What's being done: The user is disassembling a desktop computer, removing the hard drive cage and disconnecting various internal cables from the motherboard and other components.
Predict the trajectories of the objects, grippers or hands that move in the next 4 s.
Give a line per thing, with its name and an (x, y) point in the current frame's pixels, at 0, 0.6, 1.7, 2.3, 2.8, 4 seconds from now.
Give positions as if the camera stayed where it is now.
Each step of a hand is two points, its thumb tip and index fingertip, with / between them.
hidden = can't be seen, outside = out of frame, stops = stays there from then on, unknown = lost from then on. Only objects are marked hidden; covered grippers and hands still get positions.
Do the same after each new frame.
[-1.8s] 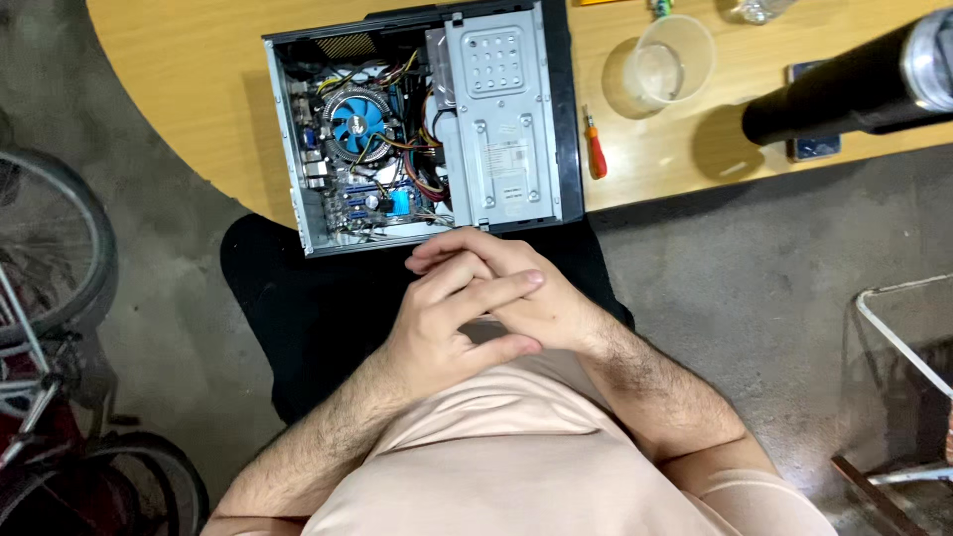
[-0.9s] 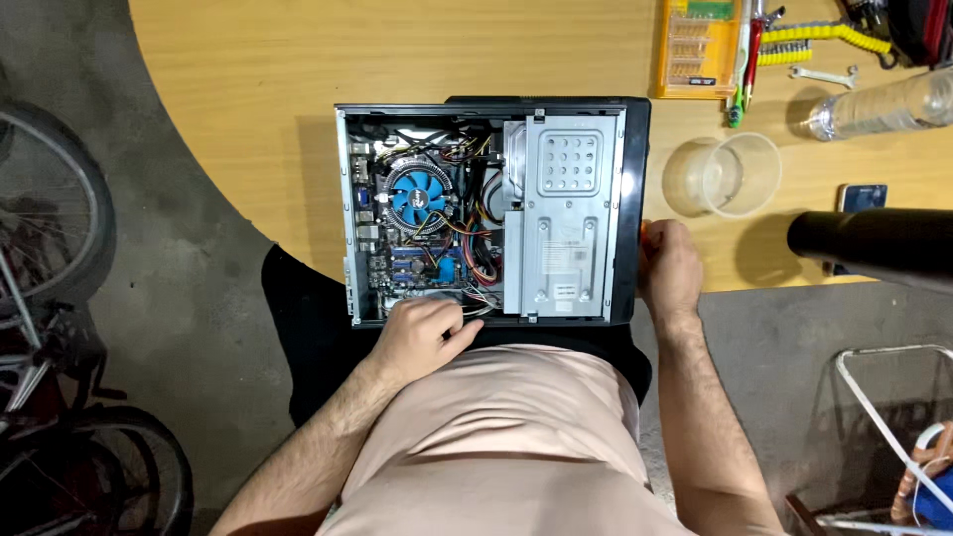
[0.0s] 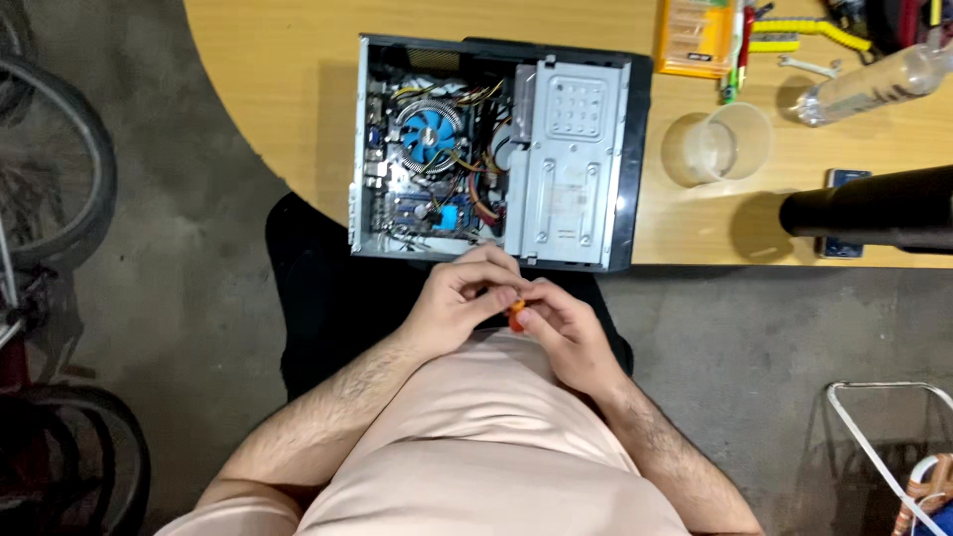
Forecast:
small orange-red screwdriver: (517, 314) (518, 310) (562, 299) (571, 296) (576, 297) (568, 287)
left hand: (514, 285)/(523, 278) (509, 294)/(516, 295) (519, 256)/(523, 253) (531, 263)/(525, 266) (531, 262)/(530, 264) (514, 290)/(520, 281)
right hand: (519, 308)/(512, 293) (515, 326)/(515, 310) (541, 313)/(543, 308) (540, 314)/(539, 312) (542, 316)/(541, 313) (547, 308)/(543, 291)

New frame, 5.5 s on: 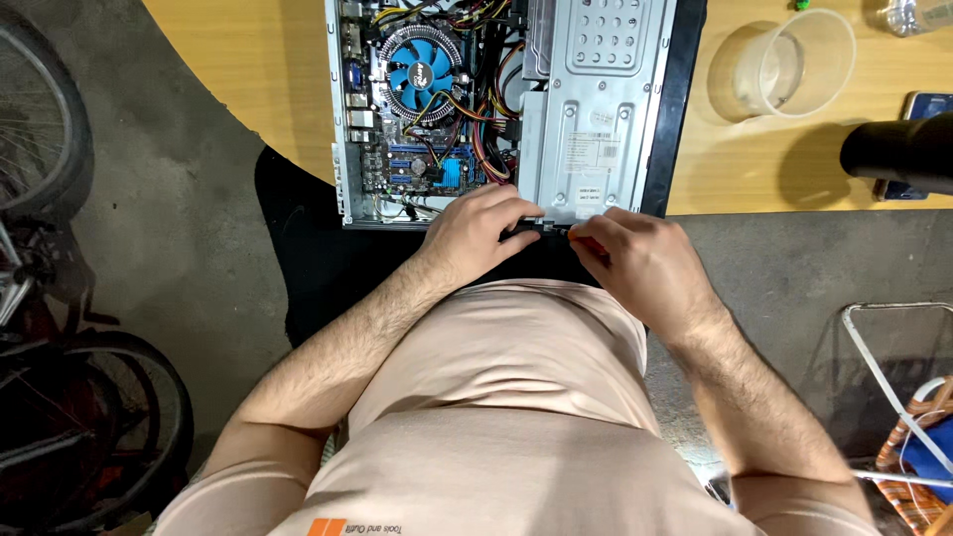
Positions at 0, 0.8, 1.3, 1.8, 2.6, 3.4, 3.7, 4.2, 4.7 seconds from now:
small orange-red screwdriver: (572, 232) (541, 227) (534, 223) (529, 232) (543, 236) (548, 234) (548, 234) (579, 228) (613, 232)
right hand: (576, 238)/(579, 232) (561, 235)/(571, 239) (551, 246)/(564, 251) (542, 239)/(553, 227) (550, 234)/(552, 228) (545, 256)/(553, 227) (556, 230)/(556, 226) (585, 231)/(582, 223) (604, 240)/(600, 234)

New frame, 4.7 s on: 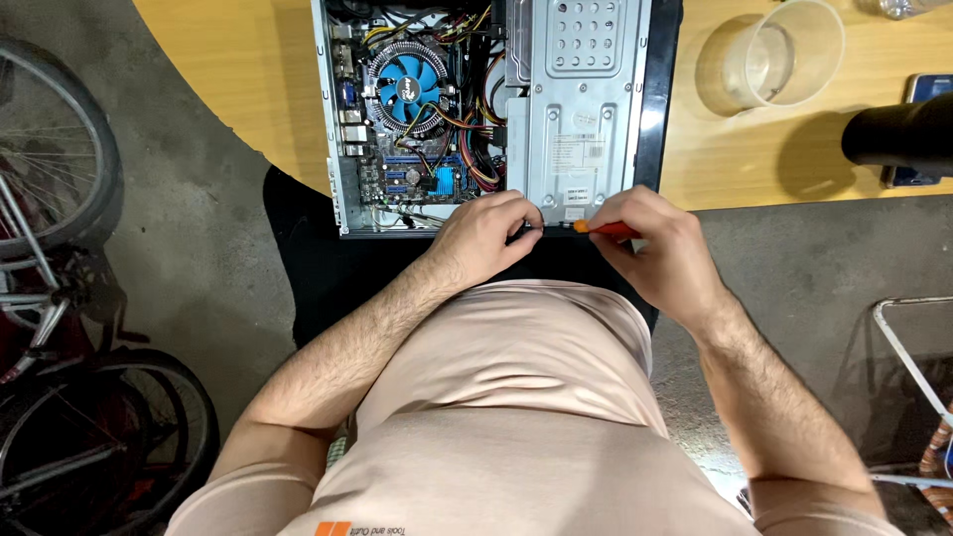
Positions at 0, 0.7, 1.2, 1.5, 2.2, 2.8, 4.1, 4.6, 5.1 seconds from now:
small orange-red screwdriver: (599, 229) (572, 242) (566, 263) (571, 269) (747, 153) (730, 184) (720, 184) (633, 124) outside
small silver screw: hidden (516, 242) (505, 263) (510, 262) (631, 186) (722, 129) (723, 123) hidden hidden
left hand: (534, 235)/(534, 227) (517, 248)/(513, 229) (504, 275)/(503, 259) (503, 261)/(514, 250) (551, 228)/(555, 221) (582, 227)/(587, 217) (569, 230)/(547, 232) (541, 181)/(525, 179) outside
right hand: (591, 238)/(585, 232) (549, 267)/(550, 252) (518, 262)/(519, 252) (519, 267)/(526, 256) (704, 125)/(714, 148) (704, 170)/(718, 142) (712, 181)/(729, 172) (603, 129)/(624, 107) outside

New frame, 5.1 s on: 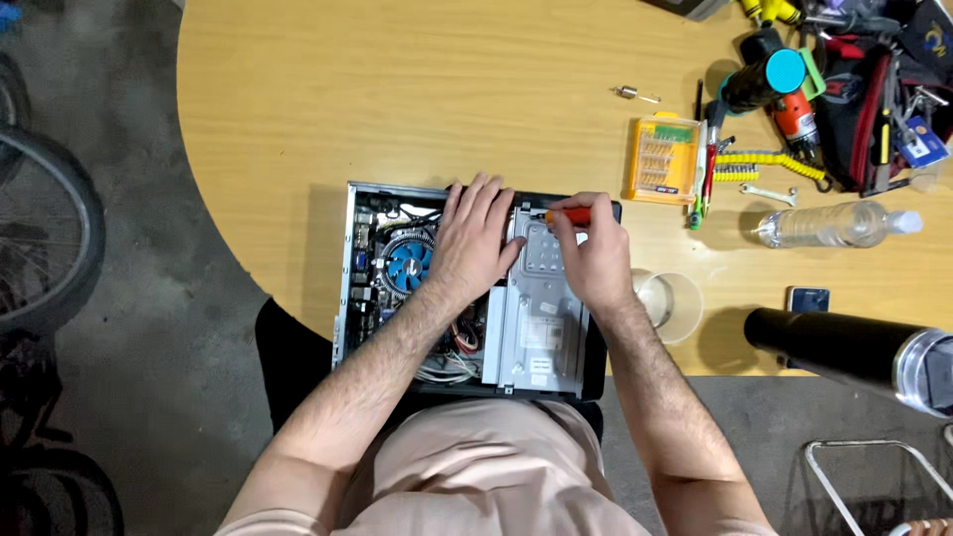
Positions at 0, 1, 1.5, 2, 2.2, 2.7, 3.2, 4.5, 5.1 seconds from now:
small orange-red screwdriver: (566, 216) (537, 218) hidden hidden hidden hidden hidden (579, 225) (569, 344)
left hand: (520, 239)/(510, 192) (516, 256)/(505, 211) (516, 251)/(514, 210) (519, 229)/(517, 209) (517, 230)/(514, 211) (516, 233)/(513, 211) (520, 230)/(514, 209) (524, 221)/(519, 214) (515, 324)/(524, 325)
right hand: (559, 212)/(569, 202) (532, 222)/(534, 202) (531, 204)/(550, 213) (526, 205)/(535, 204) (520, 210)/(542, 199) (527, 218)/(526, 210) (516, 223)/(525, 195) (565, 233)/(566, 220) (545, 336)/(535, 325)

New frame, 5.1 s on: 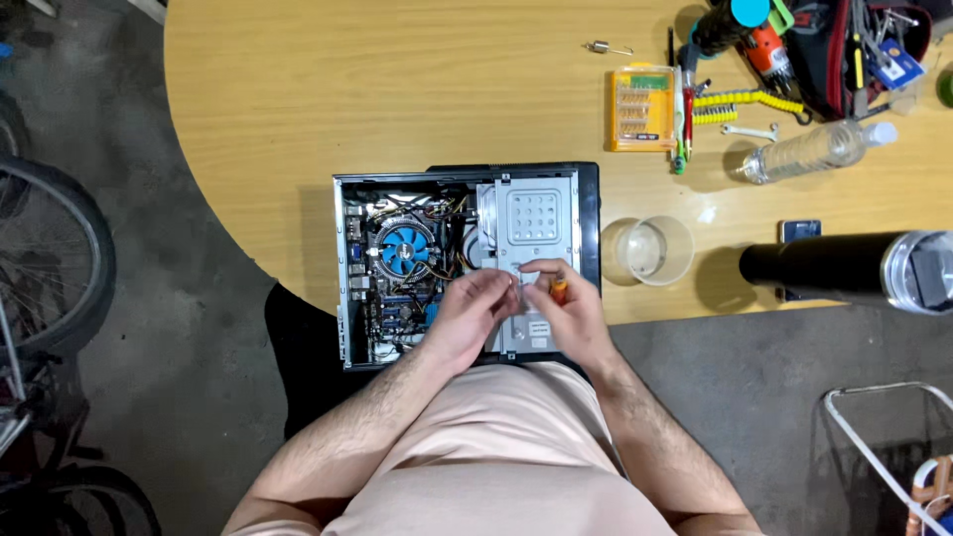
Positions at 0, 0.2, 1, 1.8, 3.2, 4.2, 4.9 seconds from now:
small orange-red screwdriver: (558, 289) (565, 316) (665, 276) (574, 273) hidden hidden hidden
small silver screw: (515, 277) (522, 296) hidden hidden hidden hidden hidden
drive power cable with black connector: (447, 275) (447, 275) (447, 275) (447, 275) (471, 284) stops
left hand: (506, 277)/(514, 277) (521, 298)/(526, 308) (492, 348)/(489, 344) (460, 318)/(451, 325) (477, 295)/(472, 285) (475, 279)/(467, 284) (479, 291)/(469, 285)
right hand: (534, 284)/(523, 274) (524, 311)/(524, 300) (650, 269)/(670, 264) (579, 282)/(581, 252) (503, 304)/(508, 273) stops

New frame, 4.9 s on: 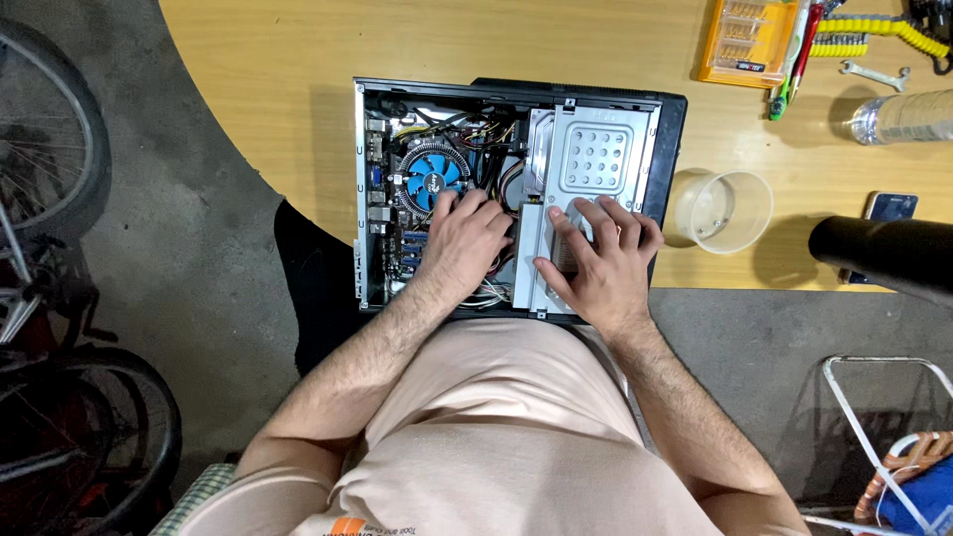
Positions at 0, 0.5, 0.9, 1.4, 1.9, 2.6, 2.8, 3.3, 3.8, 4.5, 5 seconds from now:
left hand: (513, 236)/(502, 228) (510, 246)/(504, 222) (514, 225)/(504, 229) (510, 180)/(496, 150) (512, 151)/(502, 163) (507, 152)/(502, 125) (513, 158)/(512, 121) (513, 157)/(523, 132) (505, 148)/(511, 131) (489, 168)/(501, 128) (476, 180)/(496, 178)
right hand: (538, 255)/(554, 214) (540, 256)/(554, 215) (541, 256)/(553, 213) (547, 253)/(561, 214) (547, 250)/(565, 216) (550, 250)/(565, 214) (548, 250)/(564, 214) (542, 231)/(558, 186) (509, 200)/(521, 180) stops

